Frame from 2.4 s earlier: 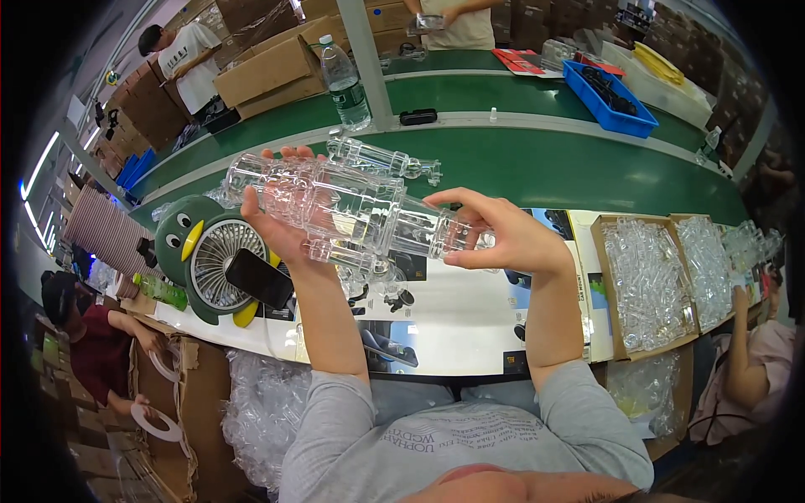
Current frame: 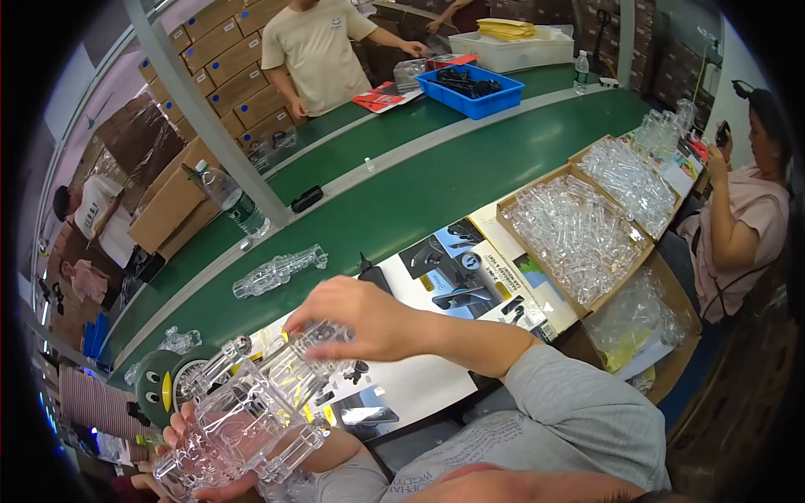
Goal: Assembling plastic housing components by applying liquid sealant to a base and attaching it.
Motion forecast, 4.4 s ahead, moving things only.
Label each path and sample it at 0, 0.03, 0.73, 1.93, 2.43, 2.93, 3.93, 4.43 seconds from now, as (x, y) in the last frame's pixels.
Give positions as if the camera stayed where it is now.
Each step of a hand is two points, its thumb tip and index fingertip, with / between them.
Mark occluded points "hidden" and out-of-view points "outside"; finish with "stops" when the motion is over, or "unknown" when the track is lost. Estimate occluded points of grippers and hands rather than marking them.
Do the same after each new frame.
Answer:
clear plastic housing assembly: (249, 410) (250, 408) (240, 399) (229, 395) (228, 402) (227, 399) (302, 362) (388, 168)
left hand: (199, 492)/(161, 438) (201, 493)/(161, 439) (210, 485)/(163, 422) (183, 429)/(154, 365) (180, 436)/(151, 368) (185, 447)/(149, 374) (371, 376)/(315, 334) (185, 456)/(161, 418)
right hand: (315, 372)/(294, 334) (313, 354)/(296, 328) (336, 284)/(327, 308) (360, 348)/(315, 318) (358, 352)/(313, 324) (355, 347)/(318, 318) (335, 368)/(302, 313) (397, 184)/(367, 159)

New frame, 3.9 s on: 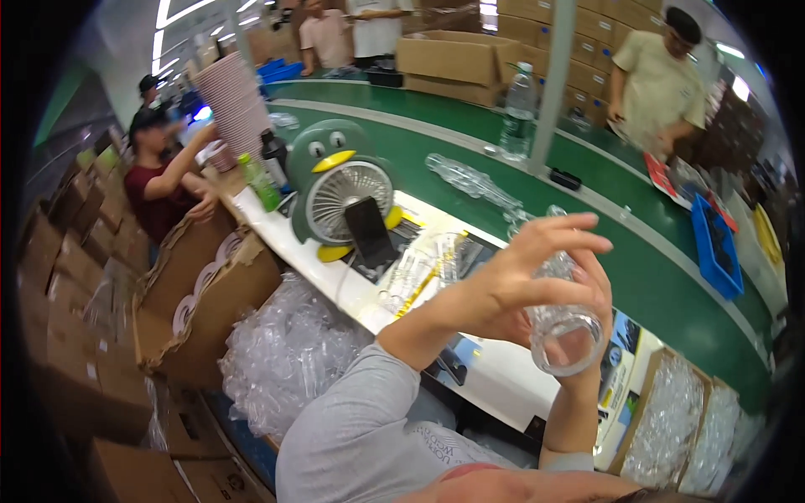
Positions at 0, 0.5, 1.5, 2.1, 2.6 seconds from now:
clear plastic housing assembly: (557, 299) (654, 238) (630, 263) (615, 265) (615, 265)
left hand: (560, 357)/(595, 298) (332, 227)/(353, 175) (337, 249)/(341, 199) (307, 291)/(312, 285) (311, 359)/(310, 351)
right hand: (526, 319)/(574, 266) (641, 253)/(648, 215) (609, 270)/(604, 233) (567, 310)/(568, 298) (564, 316)/(564, 306)

